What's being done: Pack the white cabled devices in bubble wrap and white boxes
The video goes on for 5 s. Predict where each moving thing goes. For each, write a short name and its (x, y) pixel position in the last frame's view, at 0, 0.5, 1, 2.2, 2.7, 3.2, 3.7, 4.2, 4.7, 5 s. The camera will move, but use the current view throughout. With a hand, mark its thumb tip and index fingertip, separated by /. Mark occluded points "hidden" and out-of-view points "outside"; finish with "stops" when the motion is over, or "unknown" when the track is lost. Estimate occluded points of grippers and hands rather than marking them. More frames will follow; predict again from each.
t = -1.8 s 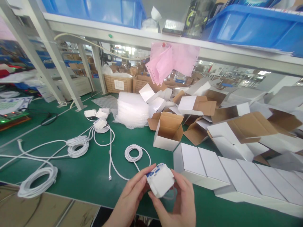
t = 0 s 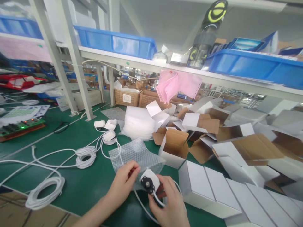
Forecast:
white cabled device with blue buttons: (150, 181) (144, 173) (139, 166) (152, 181) (194, 194) (174, 176) (154, 187) (151, 183) (146, 185) (148, 186)
clear bubble wrap bag: (135, 161) (131, 183) (151, 188) (157, 184) (198, 199) (173, 177) (150, 189) (149, 182) (142, 185) (143, 185)
small white cardboard box: (173, 149) (173, 149) (173, 149) (173, 149) (173, 149) (160, 173) (162, 181) (161, 177) (154, 178) (154, 178)
left hand: (141, 169)/(140, 178) (173, 226)/outside (136, 187)/(149, 189) (160, 173)/(156, 171) (173, 152)/(164, 136) (154, 190)/(153, 163) (153, 204)/(152, 173) (156, 208)/(168, 203) (149, 204)/(162, 199) (149, 214)/(164, 202)

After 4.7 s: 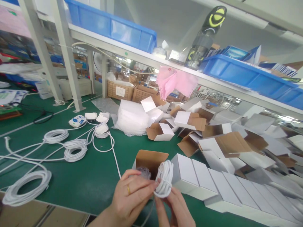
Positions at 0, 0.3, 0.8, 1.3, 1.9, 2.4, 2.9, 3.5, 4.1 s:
white cabled device with blue buttons: (143, 175) (143, 176) (144, 177) (143, 178) (143, 182) (143, 182) (142, 181) (146, 180) (146, 180)
clear bubble wrap bag: (143, 173) (143, 175) (144, 176) (143, 177) (143, 181) (143, 181) (142, 180) (146, 179) (146, 179)
small white cardboard box: (150, 169) (148, 169) (153, 171) (152, 169) (153, 177) (154, 178) (151, 177) (156, 177) (155, 177)
left hand: (146, 191)/(158, 186) (145, 201)/(159, 189) (144, 199)/(154, 192) (145, 197)/(155, 194) (141, 199)/(153, 195) (152, 195)/(157, 187) (142, 197)/(152, 190) (146, 189)/(151, 186) (140, 181)/(141, 169)
right hand: (157, 198)/(155, 186) (164, 186)/(164, 176) (161, 177)/(159, 176) (155, 179)/(152, 182) (177, 196)/(170, 198) (198, 180)/(197, 185) (152, 171)/(152, 177) (179, 165)/(175, 162) (164, 168)/(160, 173)

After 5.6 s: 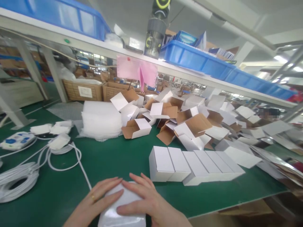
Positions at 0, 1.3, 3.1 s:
small white cardboard box: (123, 207) (126, 179) hidden
small white cardboard box: (137, 129) (137, 129) (141, 135)
right hand: outside/(118, 213) (123, 197)/(123, 178) unknown

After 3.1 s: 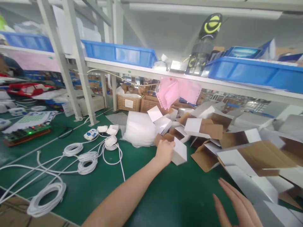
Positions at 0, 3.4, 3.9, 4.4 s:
small white cardboard box: (174, 149) (201, 163) stops
white cabled device with blue buttons: (111, 141) hidden hidden (180, 201)
white cabled device with black mount: (114, 127) (114, 127) (118, 141) (138, 142)
left hand: (176, 151)/(174, 148) (120, 169)/(122, 172) (121, 144)/(119, 139) (141, 149)/(143, 140)

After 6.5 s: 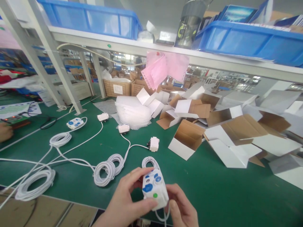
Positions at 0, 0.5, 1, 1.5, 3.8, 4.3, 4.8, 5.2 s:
white cabled device with blue buttons: (155, 188) (159, 187) (170, 179) (167, 179) (155, 179) (156, 176) (157, 174) (163, 179)
clear bubble wrap bag: (133, 105) (133, 105) (133, 105) (133, 105) (142, 187) (171, 185) (169, 181) (173, 180)
left hand: (153, 201)/(155, 171) (155, 177)/(160, 175) (156, 183)/(161, 170) (157, 184)/(159, 168) (192, 223)/(191, 221) (150, 200)/(155, 205) unknown

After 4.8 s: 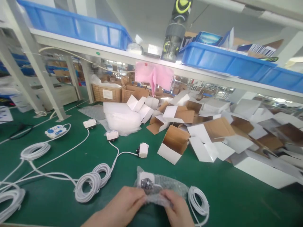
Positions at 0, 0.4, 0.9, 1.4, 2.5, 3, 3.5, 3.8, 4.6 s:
small white cardboard box: (173, 144) (173, 144) (173, 144) (174, 158) (166, 176) (164, 172) (149, 168) (149, 169) (157, 174)
white cabled device with blue buttons: (146, 182) (152, 186) (187, 178) (196, 182) (156, 182) (156, 175) (144, 173) (146, 173) (154, 178)
clear bubble wrap bag: (159, 188) (163, 187) (188, 179) (194, 186) (154, 185) (155, 174) (142, 172) (145, 172) (152, 176)
right hand: (158, 201)/(154, 201) (168, 187)/(168, 181) (180, 187)/(190, 174) (194, 184)/(199, 160) (161, 177)/(148, 170) (188, 210)/(181, 207) (173, 192)/(170, 179) (170, 186)/(171, 175) (169, 173)/(170, 184)

